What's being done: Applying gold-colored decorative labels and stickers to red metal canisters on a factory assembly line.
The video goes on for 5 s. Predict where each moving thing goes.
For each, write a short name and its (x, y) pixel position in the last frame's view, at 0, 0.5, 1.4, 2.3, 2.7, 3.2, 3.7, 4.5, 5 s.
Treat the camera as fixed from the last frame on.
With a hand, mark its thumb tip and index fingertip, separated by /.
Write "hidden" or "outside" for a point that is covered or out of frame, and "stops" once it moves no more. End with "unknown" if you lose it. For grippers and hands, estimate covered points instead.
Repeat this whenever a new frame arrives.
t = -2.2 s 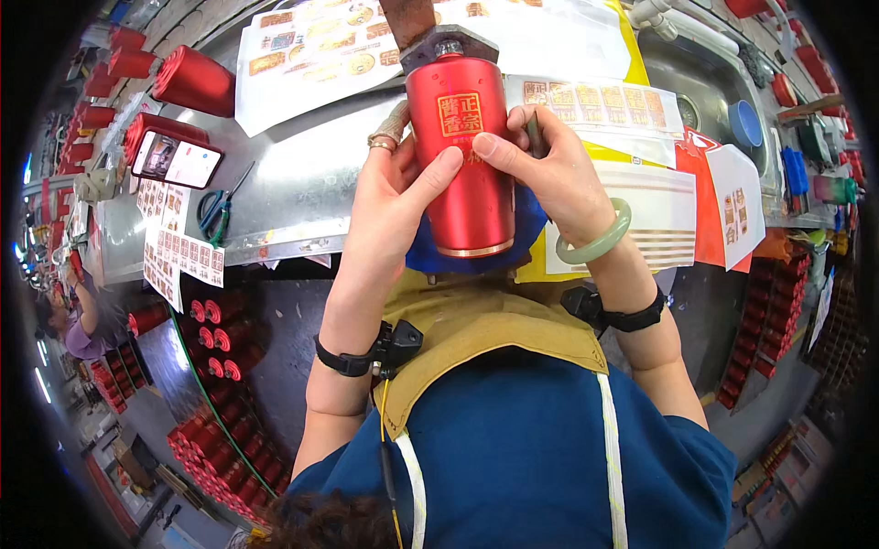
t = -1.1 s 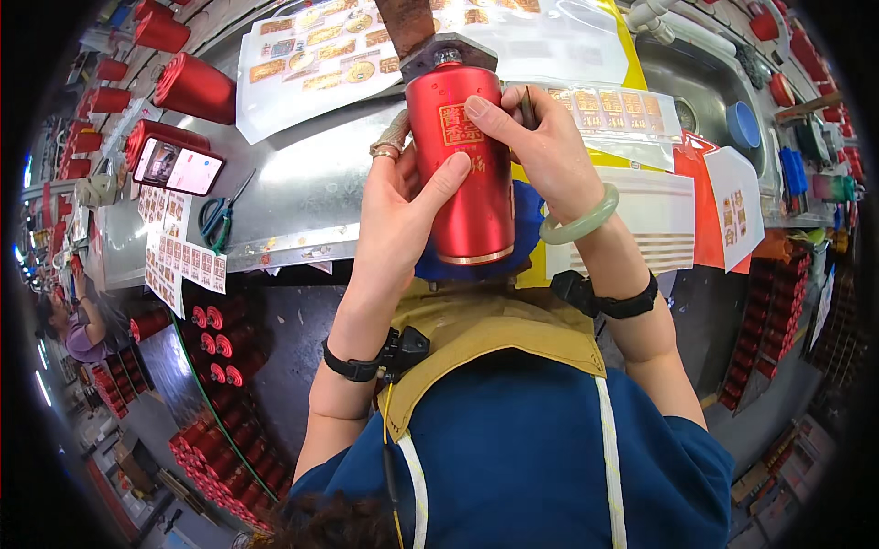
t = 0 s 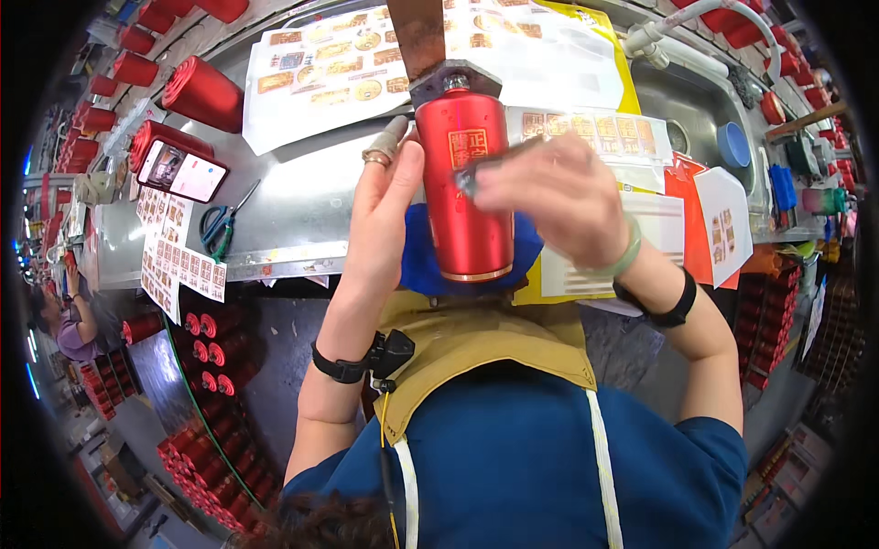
red metal canister: (466, 183) (469, 186) (469, 181) (478, 176) (482, 178) (339, 354) (271, 403) (238, 401) (226, 403)
small dark scraper: (492, 165) (438, 87) (477, 254) (578, 53) (531, 232) hidden hidden (382, 249) (369, 266)
left hand: (414, 146)/(413, 121) (316, 138)/(354, 123) (433, 112)/(437, 97) (420, 94)/(447, 91) (427, 84)/(458, 86) (241, 315)/(258, 298) (272, 421)/(265, 416) (243, 403)/(232, 402) (234, 394)/(228, 393)
right hand: (519, 201)/(491, 197) (492, 96)/(473, 91) (508, 228)/(479, 231) (576, 62)/(571, 40) (476, 265)/(523, 150) (426, 373)/(363, 251) (383, 230)/(347, 205) (389, 240)/(350, 212) (373, 251)/(347, 220)

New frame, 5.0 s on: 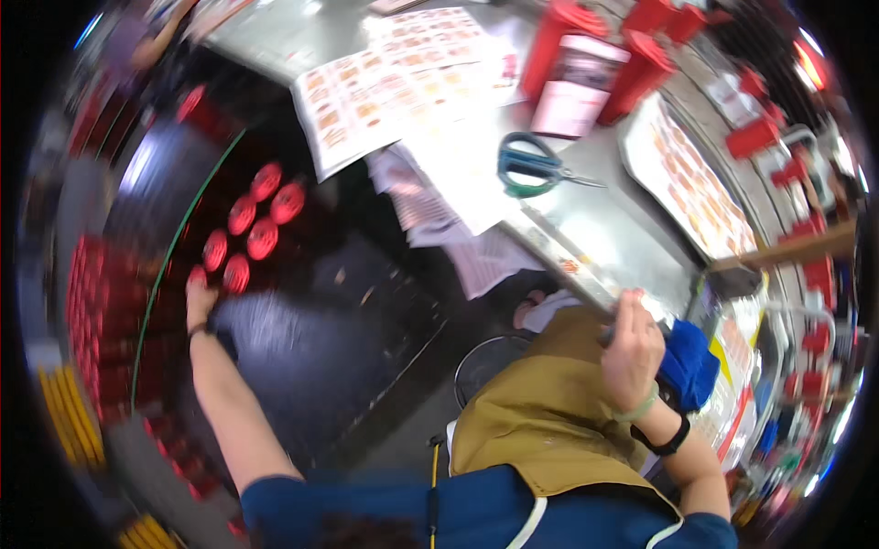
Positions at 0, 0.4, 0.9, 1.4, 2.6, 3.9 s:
red metal canister: (636, 77) (636, 77) (610, 75) (772, 213) (712, 340) (718, 345)
small dark scraper: (608, 335) (645, 366) (690, 408) (738, 395) (703, 394) (782, 358)
left hand: (218, 281)/(212, 273) (271, 120)/(260, 74) (640, 63)/(595, 23) (811, 186)/(783, 131) (650, 129)/(623, 81) (779, 324)/(793, 274)
right hand: (622, 327)/(630, 291) (597, 325)/(614, 294) (671, 398)/(696, 367) (723, 382)/(743, 365) (683, 383)/(730, 348) (784, 341)/(786, 323)

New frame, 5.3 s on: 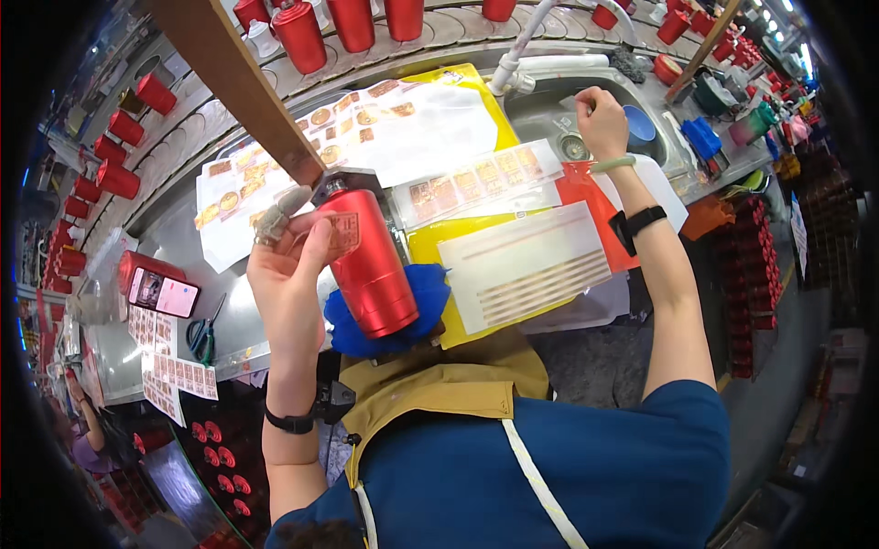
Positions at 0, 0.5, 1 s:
gold decal label: (334, 233) (403, 225) (511, 125)
left hand: (318, 224)/(304, 192) (376, 236)/(360, 198) (349, 263)/(302, 214)
right hand: (576, 102)/(576, 101) (502, 144)/(495, 129) (512, 117)/(523, 117)

